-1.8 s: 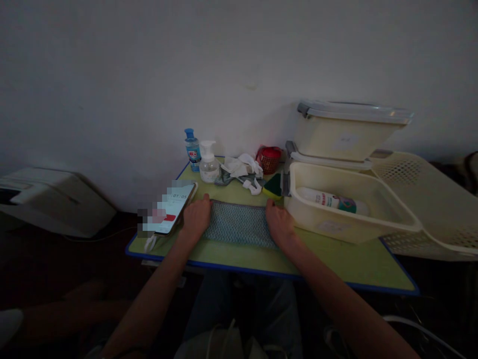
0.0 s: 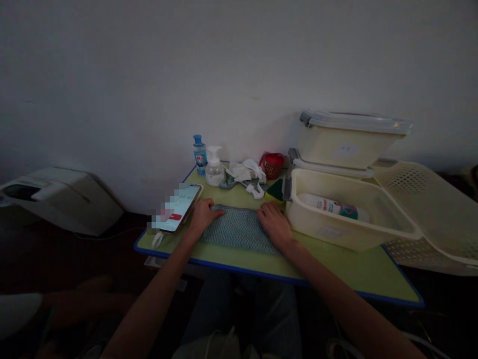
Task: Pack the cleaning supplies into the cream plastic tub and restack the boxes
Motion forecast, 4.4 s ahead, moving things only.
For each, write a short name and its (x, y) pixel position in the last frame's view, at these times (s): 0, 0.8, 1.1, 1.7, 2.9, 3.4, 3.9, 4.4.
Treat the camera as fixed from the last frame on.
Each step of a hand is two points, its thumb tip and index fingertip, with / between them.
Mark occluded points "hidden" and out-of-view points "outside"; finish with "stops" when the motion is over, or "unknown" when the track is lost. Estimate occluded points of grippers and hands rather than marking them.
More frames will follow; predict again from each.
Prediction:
teal zigzag cleaning cloth: (238, 228) (236, 231) (236, 232) (241, 241) (244, 239) (241, 235) (241, 235) (244, 238)
left hand: (222, 209)/(211, 210) (211, 205)/(209, 213) (210, 203)/(208, 211) (211, 203)/(209, 211) (215, 205)/(212, 210) (226, 223)/(227, 214) (231, 233)/(233, 216) (229, 233)/(222, 213)
right hand: (263, 214)/(258, 214) (263, 216)/(260, 213) (263, 220)/(263, 219) (274, 230)/(275, 227) (280, 228)/(279, 225) (259, 229)/(251, 215) (243, 236)/(252, 217) (257, 241)/(266, 222)

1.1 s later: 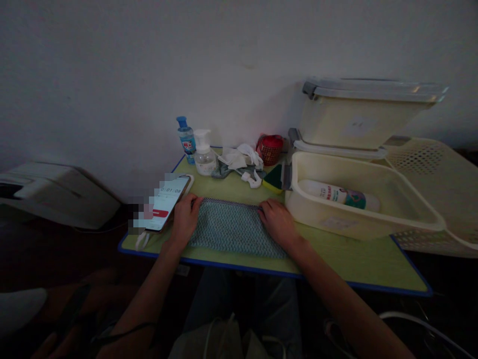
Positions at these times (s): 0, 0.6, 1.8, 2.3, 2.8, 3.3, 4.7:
teal zigzag cleaning cloth: (231, 226) (236, 236) (240, 233) (236, 231) (236, 229) (239, 232) (237, 216)
left hand: (200, 196)/(198, 205) (202, 196)/(200, 205) (206, 198)/(204, 203) (218, 218)/(220, 207) (225, 228)/(227, 208) (222, 227)/(215, 206) (241, 231)/(245, 233)
right hand: (260, 211)/(261, 210) (272, 223)/(273, 219) (279, 219)/(278, 216) (255, 224)/(246, 208) (238, 230)/(247, 209) (253, 235)/(263, 213) (260, 250)/(251, 242)

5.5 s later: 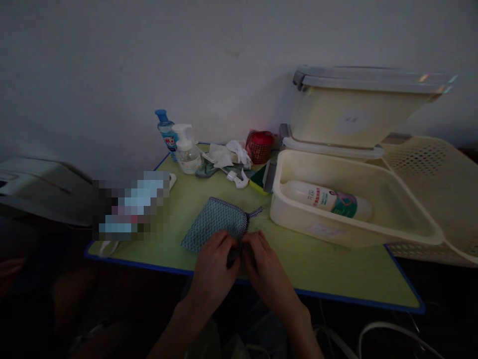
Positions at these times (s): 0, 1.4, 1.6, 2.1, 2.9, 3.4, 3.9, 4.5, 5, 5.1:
teal zigzag cleaning cloth: (219, 224) (214, 223) (212, 227) (210, 237) (220, 240) (219, 241) stops
left hand: (231, 252)/(238, 251) (240, 290)/(242, 236) (232, 287)/(239, 246) (196, 202)/(207, 215) (230, 210)/(234, 203) (228, 212)/(230, 205) (227, 213)/(231, 210) (218, 217)/(225, 222) (217, 219)/(221, 226) (217, 220)/(220, 226)
right hand: (248, 251)/(234, 243) (251, 252)/(235, 240) (237, 265)/(231, 254) (242, 234)/(256, 195) (237, 215)/(239, 211) (238, 214)/(237, 210) (240, 207)/(242, 204) (243, 216)/(234, 214) (237, 215)/(232, 218) (233, 217)/(231, 219)

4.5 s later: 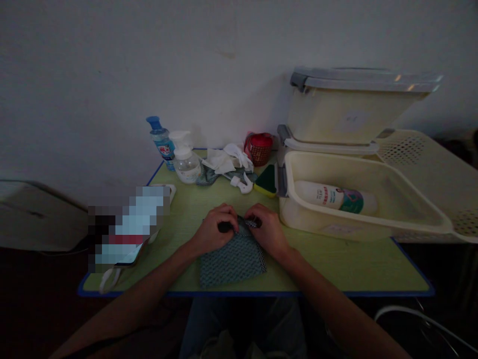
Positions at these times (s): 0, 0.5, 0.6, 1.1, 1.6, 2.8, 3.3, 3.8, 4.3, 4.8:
teal zigzag cleaning cloth: (232, 255) (232, 256) (232, 256) (231, 256) (232, 253) (234, 247) (230, 246) (227, 250) (226, 248) (227, 252)
left hand: (229, 228)/(238, 233) (229, 231)/(236, 238) (229, 232)/(235, 239) (226, 225)/(223, 228) (236, 221)/(241, 220) (243, 251)/(231, 217) (234, 259)/(224, 220) (233, 278)/(221, 226) (232, 268)/(222, 225) (211, 281)/(219, 241)
right hand: (253, 223)/(245, 223) (246, 223)/(241, 226) (243, 225)/(241, 227) (242, 225)/(243, 231) (250, 226)/(247, 234) (239, 240)/(231, 221) (236, 258)/(234, 221) (234, 259)/(232, 218) (229, 261)/(231, 225) (238, 283)/(236, 235)

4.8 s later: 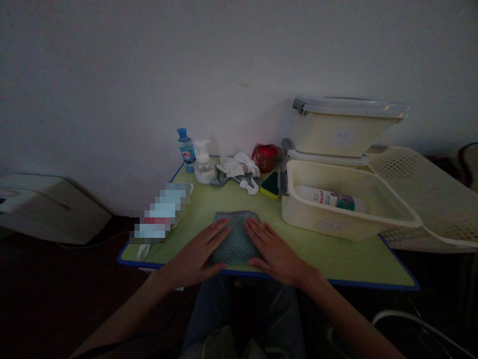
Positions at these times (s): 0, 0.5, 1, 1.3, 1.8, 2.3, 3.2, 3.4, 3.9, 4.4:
left hand: (223, 261)/(231, 229) (221, 268)/(231, 245) (222, 274)/(231, 250) (219, 270)/(231, 250) (212, 259)/(231, 252) (222, 228)/(220, 236) (224, 217)/(220, 224) (225, 219)/(220, 221) (226, 218)/(221, 218) (225, 221)/(232, 220)
right hand: (245, 264)/(244, 227) (249, 273)/(240, 243) (249, 284)/(238, 250) (249, 283)/(238, 256) (265, 259)/(246, 252) (255, 230)/(255, 236) (253, 222)/(256, 220) (253, 221)/(256, 218) (257, 219)/(256, 216) (261, 218)/(257, 215)

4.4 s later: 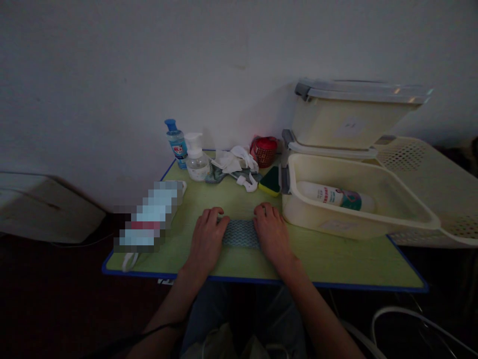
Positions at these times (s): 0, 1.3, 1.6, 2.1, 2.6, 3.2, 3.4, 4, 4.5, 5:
teal zigzag cleaning cloth: (240, 234) (237, 234) (237, 236) (244, 239) (245, 250) (243, 248) (243, 243) (242, 240) (240, 238) (240, 237)
left hand: (220, 222)/(228, 220) (235, 247)/(233, 221) (236, 249)/(234, 221) (236, 263)/(248, 240) (238, 266)/(251, 242) (234, 269)/(247, 249) (239, 269)/(246, 251) (237, 255)/(244, 255) (234, 233)/(234, 226) (233, 226)/(236, 229)
right hand: (260, 218)/(255, 214) (232, 260)/(236, 224) (234, 256)/(236, 224) (239, 278)/(247, 237) (251, 280)/(249, 245) (257, 276)/(243, 261) (256, 271)/(244, 261) (255, 254)/(246, 251) (242, 232)/(240, 227) (239, 228)/(240, 223)

